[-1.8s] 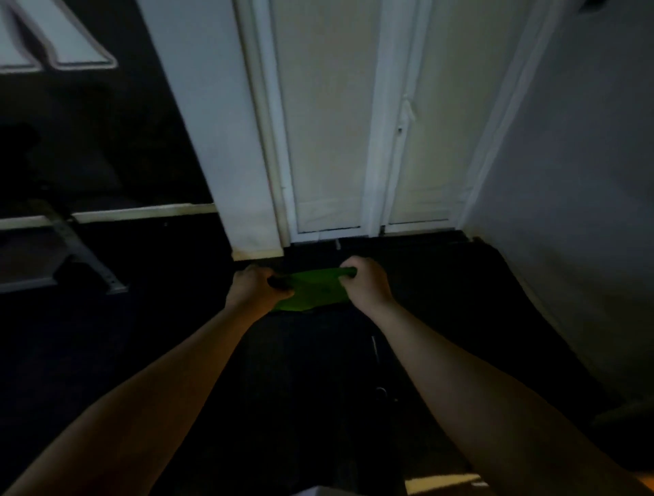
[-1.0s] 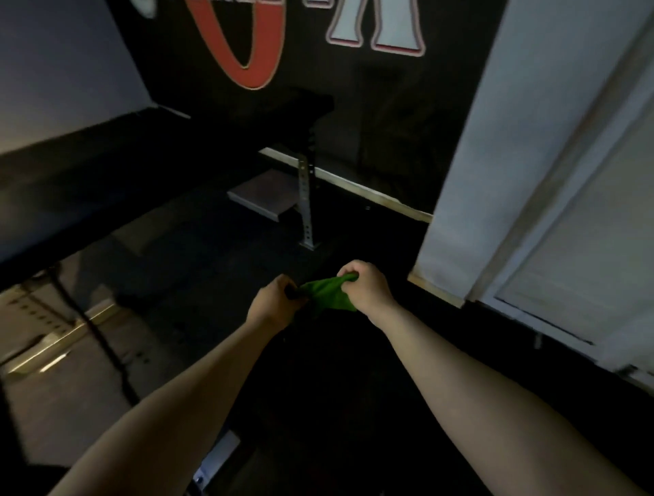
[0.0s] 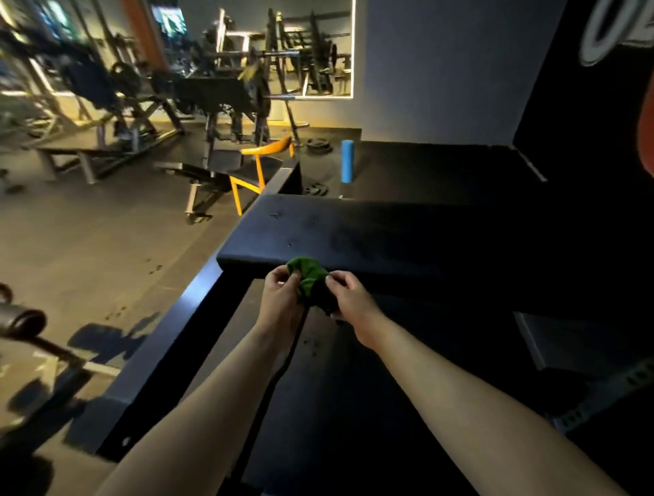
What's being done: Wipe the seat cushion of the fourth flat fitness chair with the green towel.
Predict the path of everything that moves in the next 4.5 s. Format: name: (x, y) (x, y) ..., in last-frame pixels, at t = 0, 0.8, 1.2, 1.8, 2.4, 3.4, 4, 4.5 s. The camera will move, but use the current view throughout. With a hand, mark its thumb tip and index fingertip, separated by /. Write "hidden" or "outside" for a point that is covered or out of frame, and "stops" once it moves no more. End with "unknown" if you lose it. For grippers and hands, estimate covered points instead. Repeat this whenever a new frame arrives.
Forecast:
green towel: (312, 280) (256, 200) (244, 194) (261, 195) (256, 198) (250, 200) (254, 202) (257, 192)
left hand: (298, 273)/(300, 274) (258, 204)/(256, 197) (237, 201)/(242, 190) (258, 199)/(263, 195) (250, 207)/(255, 199) (245, 204)/(251, 196) (250, 205)/(255, 202) (254, 197)/(259, 189)
right hand: (327, 277)/(324, 275) (268, 197)/(261, 191) (272, 195)/(265, 191) (262, 197)/(265, 190) (264, 198)/(266, 191) (264, 196)/(267, 190) (267, 199)/(266, 193) (266, 200)/(266, 197)

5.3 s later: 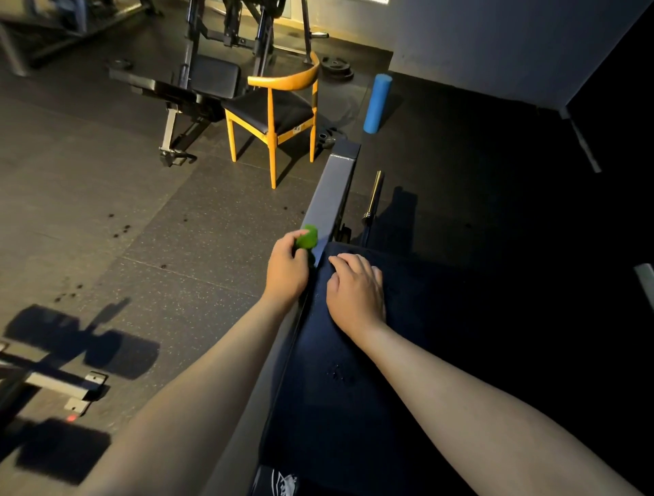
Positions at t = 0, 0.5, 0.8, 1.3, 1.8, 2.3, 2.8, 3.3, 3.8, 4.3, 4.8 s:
green towel: (307, 238) (315, 275) (306, 278) (307, 282) (298, 288) (292, 325) (273, 374) (260, 470) outside (300, 490) (269, 486)
left hand: (301, 252)/(313, 237) (304, 282)/(316, 279) (295, 282)/(308, 276) (300, 288)/(311, 284) (294, 302)/(304, 282) (282, 329)/(294, 326) (266, 383)/(278, 376) (267, 485)/(262, 463) outside/(295, 495) (311, 495)/(309, 490) (277, 494)/(271, 483)
right hand: (337, 275)/(334, 258) (338, 280)/(334, 264) (337, 278)/(333, 263) (339, 278)/(333, 262) (325, 303)/(324, 284) (325, 307)/(323, 284) (306, 356)/(294, 343) (332, 439)/(313, 424) (348, 465)/(330, 450) stops

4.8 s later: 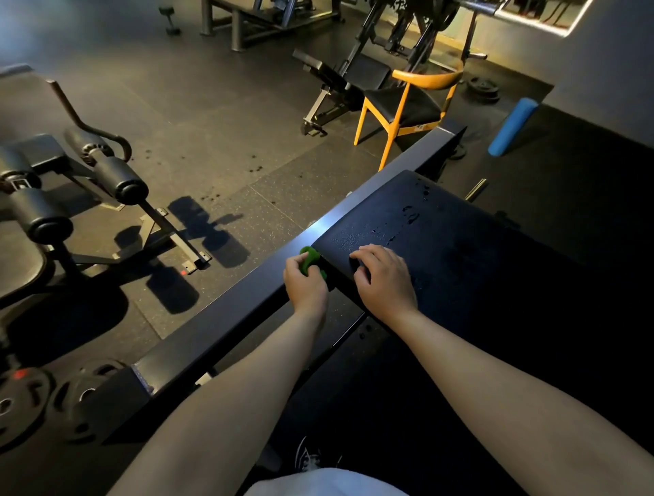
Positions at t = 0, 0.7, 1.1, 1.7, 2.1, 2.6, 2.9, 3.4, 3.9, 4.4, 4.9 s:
green towel: (311, 259) (330, 242) (334, 238) (343, 258) (318, 269) (346, 246) (353, 218) (337, 226) (354, 201) (344, 214) (364, 200)
left hand: (313, 268)/(313, 256) (327, 259)/(336, 243) (326, 257)/(335, 237) (336, 273)/(344, 254) (329, 278)/(317, 260) (342, 247)/(343, 235) (329, 242)/(327, 229) (347, 253)/(312, 233) (346, 252)/(314, 235) (351, 237)/(318, 216) (352, 236)/(323, 216)
right hand: (362, 268)/(355, 257) (369, 264)/(362, 254) (377, 265)/(365, 253) (374, 267)/(362, 259) (368, 270)/(357, 262) (345, 258)/(342, 227) (358, 230)/(343, 207) (348, 233)/(327, 221) (363, 210)/(346, 192) (352, 216)/(334, 210) (365, 206)/(360, 191)

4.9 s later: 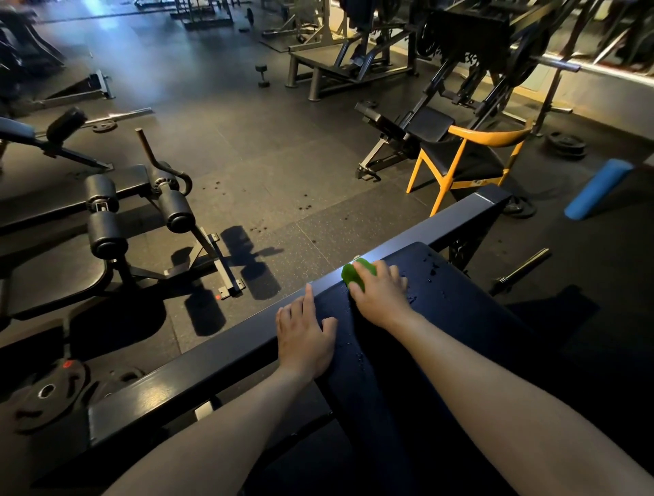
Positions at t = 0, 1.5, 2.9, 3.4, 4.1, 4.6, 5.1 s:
green towel: (356, 272) (391, 249) (448, 257) (416, 258) (423, 251) (407, 267) (421, 258)
left hand: (327, 314)/(305, 285) (388, 279)/(385, 256) (392, 281)/(389, 259) (391, 281)/(390, 259) (392, 282)/(390, 260) (383, 291)/(378, 263) (356, 317)/(338, 290)
right hand: (354, 280)/(354, 261) (399, 258)/(388, 241) (452, 265)/(454, 264) (428, 265)/(422, 249) (435, 259)/(429, 249) (409, 275)/(409, 275) (428, 274)/(421, 259)

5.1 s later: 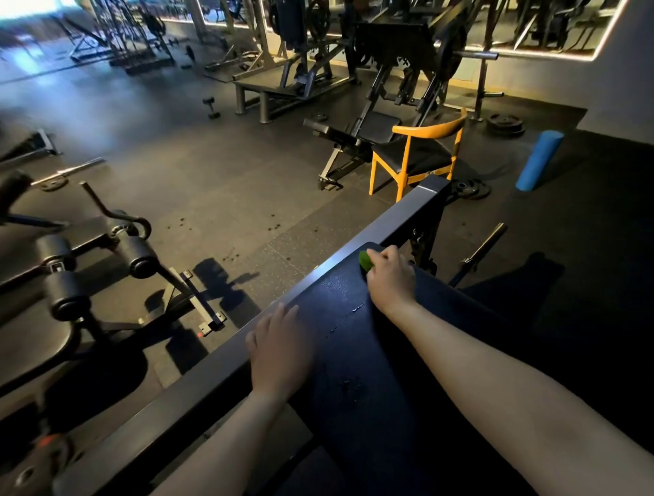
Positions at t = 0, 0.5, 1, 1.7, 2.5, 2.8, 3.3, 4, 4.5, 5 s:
green towel: (368, 258) (309, 300) (364, 276) (357, 284) (321, 308) (285, 337) (314, 318) (256, 377) (244, 355) (278, 402)
left hand: (312, 328)/(294, 305) (309, 330)/(297, 304) (310, 330)/(296, 306) (305, 331)/(294, 306) (282, 361)/(258, 328) (283, 375)/(259, 331) (278, 381)/(247, 333) (268, 403)/(247, 350) (242, 370)/(242, 339) (275, 420)/(283, 399)
right hand: (376, 272)/(369, 259) (313, 311)/(311, 306) (370, 288)/(368, 281) (369, 296)/(361, 285) (329, 319)/(326, 310) (291, 347)/(282, 333) (319, 332)/(317, 314) (246, 391)/(244, 364) (286, 390)/(286, 372) (295, 386)/(289, 372)

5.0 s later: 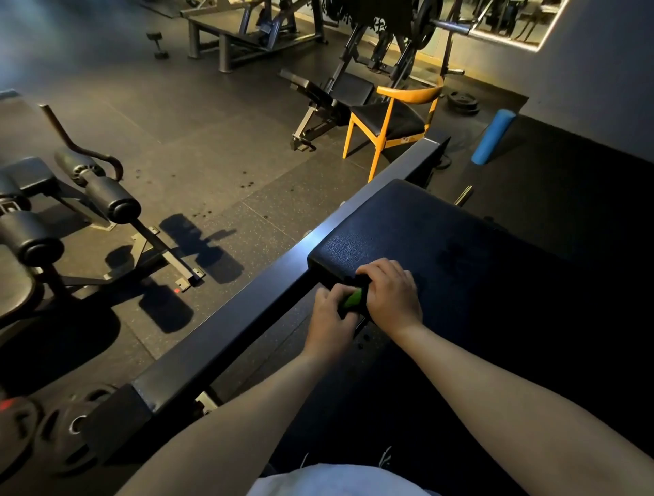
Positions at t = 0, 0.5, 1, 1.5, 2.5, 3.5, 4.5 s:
green towel: (353, 299) (320, 270) (365, 301) (348, 291) (388, 303) (365, 296) (378, 261)
left hand: (350, 314)/(358, 295) (327, 280)/(320, 263) (371, 310)/(371, 302) (359, 306)/(348, 288) (388, 319)/(389, 300) (368, 314)/(351, 277) (388, 282)/(362, 251)
right hand: (373, 281)/(359, 275) (378, 283)/(362, 278) (394, 296)/(388, 290) (410, 306)/(397, 300) (417, 305)/(405, 293) (374, 307)/(355, 293) (395, 267)/(373, 253)

